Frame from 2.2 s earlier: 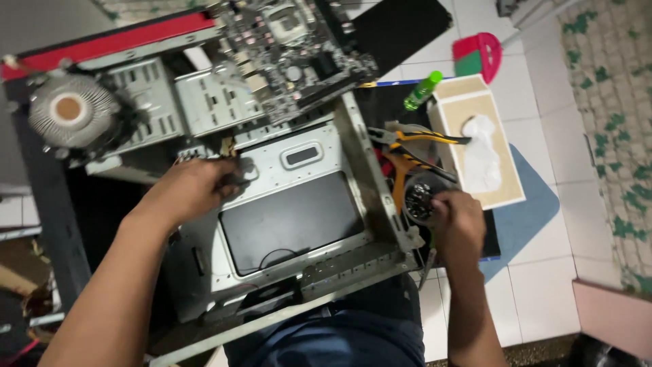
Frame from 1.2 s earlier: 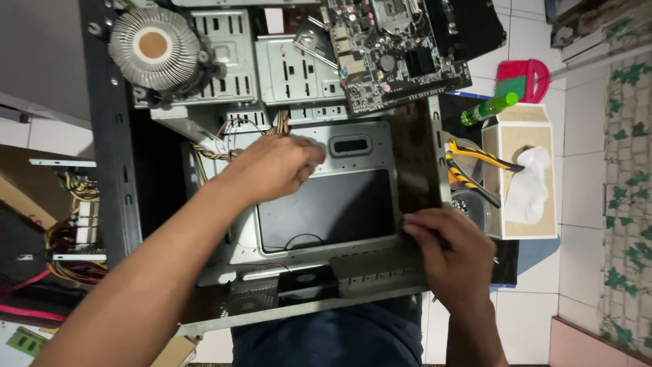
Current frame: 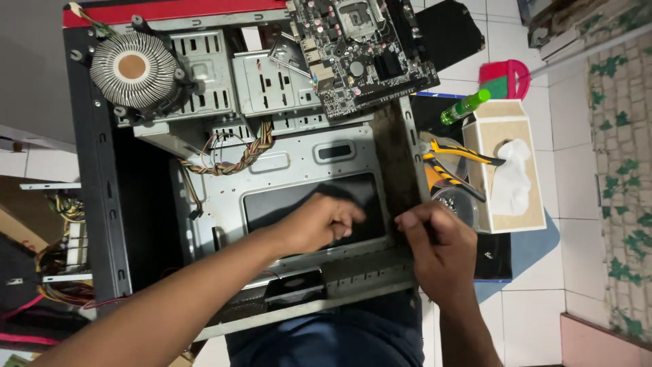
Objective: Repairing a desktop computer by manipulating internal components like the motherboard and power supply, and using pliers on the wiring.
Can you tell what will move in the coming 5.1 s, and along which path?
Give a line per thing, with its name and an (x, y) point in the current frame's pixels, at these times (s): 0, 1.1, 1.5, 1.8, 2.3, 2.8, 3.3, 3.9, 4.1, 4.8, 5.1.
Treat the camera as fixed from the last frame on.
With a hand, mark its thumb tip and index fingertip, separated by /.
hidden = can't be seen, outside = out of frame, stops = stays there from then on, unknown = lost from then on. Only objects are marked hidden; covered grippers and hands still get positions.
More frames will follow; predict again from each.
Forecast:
left hand: (346, 230)/(356, 232) (342, 258)/(346, 259) (343, 255)/(345, 254) (341, 258)/(346, 255) (343, 258)/(345, 253) (340, 255)/(345, 250) (340, 252)/(353, 249) (336, 249)/(350, 246) (334, 253)/(347, 252) (346, 245)/(360, 248) (341, 256)/(354, 242)

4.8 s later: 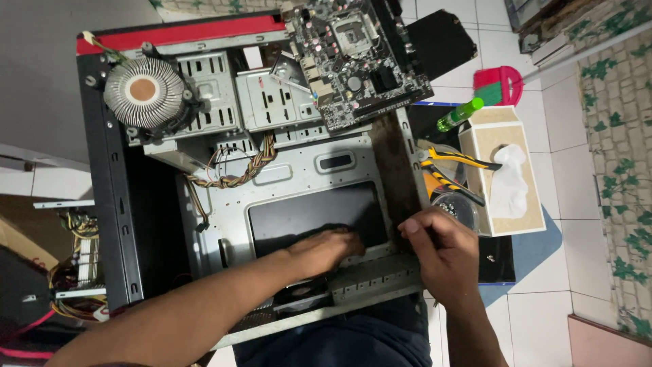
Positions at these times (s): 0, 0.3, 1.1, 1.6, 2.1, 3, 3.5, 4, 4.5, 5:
left hand: (349, 253)/(363, 256) (345, 265)/(358, 251) (348, 264)/(347, 265) (346, 255)/(355, 249) (347, 262)/(351, 259) (352, 226)/(347, 226) (310, 170)/(312, 180) (328, 163)/(319, 183) (311, 175)/(320, 185) (306, 187)/(302, 194)
right hand: (411, 219)/(407, 236) (411, 218)/(409, 236) (412, 219)/(408, 236) (413, 219)/(410, 236) (412, 222)/(412, 234) (396, 227)/(396, 232) (360, 248)/(367, 247) (364, 260)/(367, 247) (375, 208)/(371, 209) (446, 185)/(458, 150)

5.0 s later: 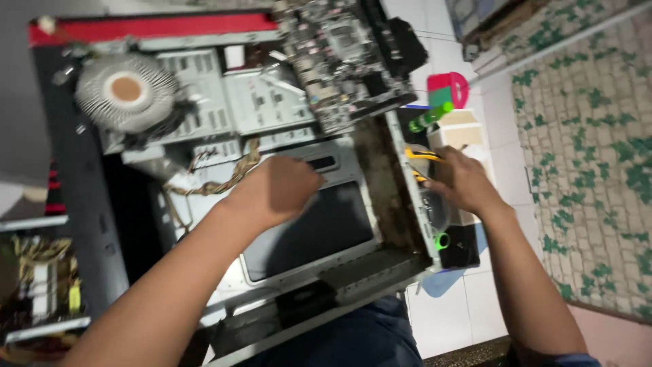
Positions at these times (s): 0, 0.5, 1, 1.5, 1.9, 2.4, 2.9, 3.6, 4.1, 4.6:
yellow and black pliers: (424, 163) (423, 166) (422, 165) (529, 214) (435, 221) (390, 255) (383, 260) (380, 260) stops
left hand: (304, 190)/(301, 198) (307, 198)/(304, 193) (309, 197)/(306, 191) (454, 254)/(415, 248) (404, 238)/(407, 229) (361, 262)/(373, 251) (356, 267)/(372, 258) (355, 265)/(366, 261) (339, 262)/(367, 265) (339, 264)/(365, 264)
right hand: (428, 182)/(436, 149) (431, 193)/(435, 158) (430, 190)/(434, 160) (544, 234)/(539, 187) (454, 246)/(417, 229) (405, 258)/(387, 249) (390, 270)/(382, 268) (389, 268)/(373, 256) (390, 269)/(373, 251) (384, 272)/(369, 258)

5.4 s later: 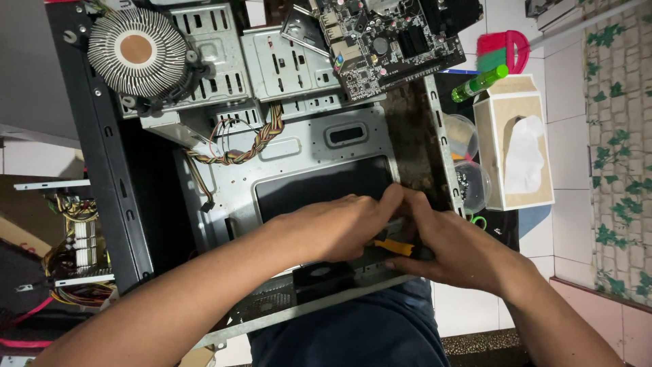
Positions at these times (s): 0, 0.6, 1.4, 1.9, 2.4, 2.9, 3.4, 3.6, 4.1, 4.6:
yellow and black pliers: (395, 246) (389, 244) (391, 244) (392, 218) (390, 229) (400, 232) (404, 242) (404, 237) (407, 220) (411, 218)
left hand: (357, 244)/(390, 210) (362, 239)/(382, 189) (393, 274)/(385, 193) (370, 252)/(399, 204) (379, 245)/(417, 207) (393, 239)/(435, 205) (391, 236)/(433, 250) (399, 238)/(422, 241) (376, 264)/(421, 206) (392, 268)/(420, 213)
right hand: (391, 267)/(391, 204) (399, 261)/(390, 169) (393, 265)/(380, 177) (385, 234)/(385, 210) (389, 243)/(403, 227) (400, 248)/(408, 223) (414, 272)/(443, 259) (415, 255)/(441, 239) (426, 222)/(427, 209) (427, 223)/(437, 219)

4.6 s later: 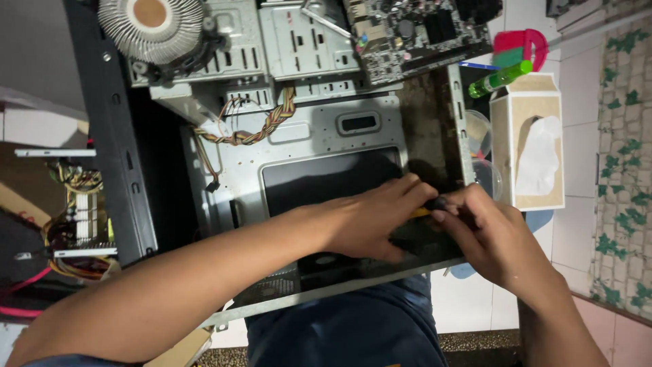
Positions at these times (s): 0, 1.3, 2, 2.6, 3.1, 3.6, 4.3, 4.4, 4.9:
yellow and black pliers: (424, 211) (418, 230) (422, 211) (428, 184) (433, 183) (432, 188) stops
left hand: (401, 260)/(434, 207) (396, 249)/(432, 225) (397, 205)/(429, 181) (366, 222)/(366, 225) (360, 213)/(347, 218) (379, 222)/(362, 230) (373, 230)/(361, 230) (371, 228)/(361, 227) (363, 226)/(367, 221)
right hand: (441, 217)/(451, 214) (437, 242)/(447, 229) (455, 226)/(459, 220) (470, 204)/(485, 207) (469, 203)/(485, 211) (469, 201)/(481, 214) (467, 201)/(478, 212) (468, 201)/(475, 211) (457, 204)/(465, 214)

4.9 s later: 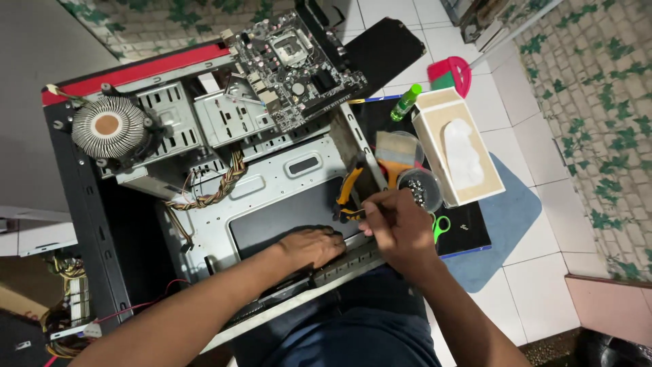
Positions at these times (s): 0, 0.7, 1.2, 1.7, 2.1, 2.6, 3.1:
yellow and black pliers: (348, 199) (425, 184) (513, 219) (429, 153) (394, 141) (394, 153) (401, 152)
left hand: (335, 255)/(341, 250) (303, 223)/(296, 213) (310, 202)/(290, 202) (256, 280)/(255, 264) (233, 296)/(233, 291) (241, 297)/(232, 294) (220, 306)/(230, 296)
right hand: (369, 205)/(380, 212) (508, 214)/(494, 228) (587, 258)/(585, 268) (457, 168)/(460, 175) (424, 147)/(430, 156) (403, 167)/(403, 152) (399, 171)/(394, 158)

